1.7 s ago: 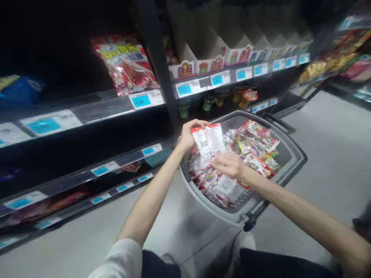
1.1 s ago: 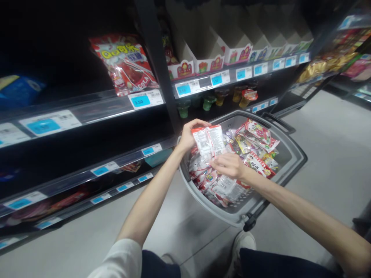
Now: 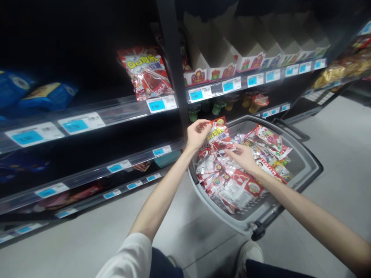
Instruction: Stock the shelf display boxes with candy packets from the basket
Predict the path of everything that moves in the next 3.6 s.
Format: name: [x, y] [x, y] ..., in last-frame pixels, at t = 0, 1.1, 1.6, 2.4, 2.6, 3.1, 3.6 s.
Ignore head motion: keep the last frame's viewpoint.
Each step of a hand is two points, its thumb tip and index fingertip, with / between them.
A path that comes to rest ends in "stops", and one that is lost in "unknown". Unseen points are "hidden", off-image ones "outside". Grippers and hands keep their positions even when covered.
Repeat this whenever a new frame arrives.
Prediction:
red QQ cola gummy packet: [216, 134] [228, 128] [206, 106] [138, 51] [145, 54] [147, 53] [148, 55]
left hand: [212, 124]/[210, 123] [230, 142]/[226, 114] [193, 131]/[206, 108] [142, 79]/[131, 65] [142, 81]/[141, 75] [167, 92]/[169, 84] [168, 92]/[165, 76]
right hand: [223, 150]/[226, 153] [232, 145]/[240, 158] [227, 153]/[227, 157] stops

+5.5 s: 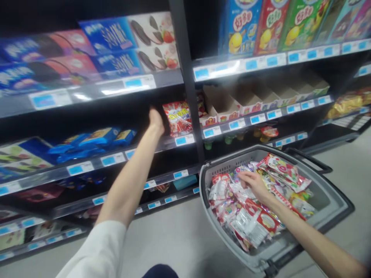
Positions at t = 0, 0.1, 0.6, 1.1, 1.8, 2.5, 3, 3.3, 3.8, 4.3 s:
red and white striped candy packet: hidden hidden hidden hidden [236, 166] [238, 173] [243, 174] stops
left hand: [149, 103]/[163, 102] [141, 103]/[152, 100] [240, 175]/[239, 164] [230, 188]/[229, 182] [229, 169]/[238, 159] [241, 178]/[242, 161] [239, 189]/[243, 164] [238, 194]/[244, 167] [244, 191]/[244, 165] [240, 192]/[245, 166]
right hand: [239, 175]/[239, 179] [240, 173]/[240, 178] [243, 168]/[243, 176] [242, 171]/[241, 178] [242, 172]/[243, 171] [242, 168]/[243, 174] [253, 164]/[250, 172] stops

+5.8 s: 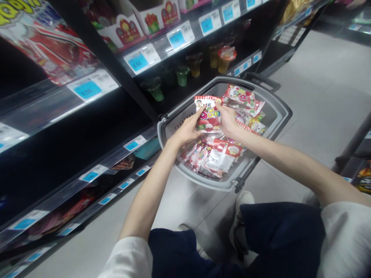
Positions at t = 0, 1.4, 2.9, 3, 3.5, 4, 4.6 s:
red and white striped candy packet: [208, 115] [207, 105] [197, 93] stops
left hand: [207, 133]/[207, 106] [194, 116]/[201, 104] [187, 99]/[188, 87] [187, 100]/[188, 88] [188, 102]/[186, 91] [188, 102]/[185, 87] [189, 102]/[186, 86]
right hand: [216, 99]/[213, 108] [217, 95]/[207, 103] [197, 124]/[198, 116] [197, 124]/[200, 117] [197, 124]/[200, 121] [197, 125]/[204, 122] [198, 124]/[200, 116]

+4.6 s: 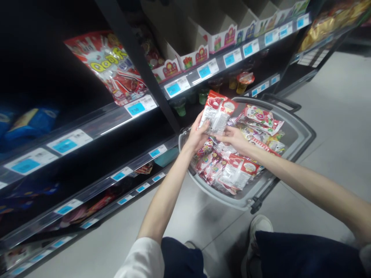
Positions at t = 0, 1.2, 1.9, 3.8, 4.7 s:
red and white striped candy packet: [218, 114] [222, 118] [223, 40] [168, 59] hidden
left hand: [210, 120]/[208, 107] [214, 126]/[215, 107] [232, 147]/[232, 140] [224, 152]/[230, 149] [213, 152]/[219, 152]
right hand: [216, 139]/[217, 132] [226, 124]/[232, 109] [228, 30]/[238, 32] [157, 55]/[157, 56] [235, 148]/[236, 152]

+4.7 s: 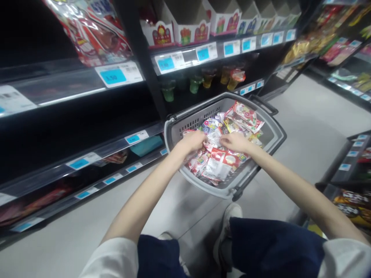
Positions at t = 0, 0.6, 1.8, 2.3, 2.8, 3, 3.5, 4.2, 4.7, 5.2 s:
pink peach candy packet: hidden hidden [215, 132] [216, 132] [216, 135] [217, 136] [217, 142] [217, 142] [218, 133] [219, 132]
left hand: [200, 144]/[205, 144] [200, 143]/[202, 144] [209, 118]/[211, 117] [210, 121]/[212, 121] [209, 123]/[210, 123] [214, 128]/[214, 127] [215, 136]/[215, 135] [212, 137]/[214, 140] [217, 140]/[215, 122] [208, 142]/[216, 124]
right hand: [221, 142]/[221, 146] [223, 134]/[221, 137] [210, 139]/[211, 130] [211, 138]/[212, 130] [214, 129]/[213, 131] [218, 125]/[216, 132] [215, 130]/[215, 129] [216, 131]/[218, 130] [227, 123]/[228, 122] [233, 120]/[234, 120]

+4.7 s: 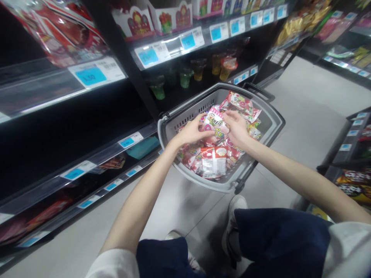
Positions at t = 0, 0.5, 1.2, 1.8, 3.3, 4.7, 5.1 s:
pink peach candy packet: [214, 126] [215, 125] [222, 116] [223, 120] [221, 121] [221, 119] [221, 116]
left hand: [213, 133]/[210, 115] [205, 137]/[211, 118] [211, 120]/[210, 113] [222, 141]/[222, 142] [216, 142]/[214, 142] [218, 139]/[220, 138] [215, 131]/[224, 127]
right hand: [222, 115]/[223, 114] [228, 110]/[229, 111] [236, 105]/[232, 120] [231, 106]/[229, 115] [232, 105]/[227, 115] [233, 105]/[230, 117] [242, 101]/[225, 109]

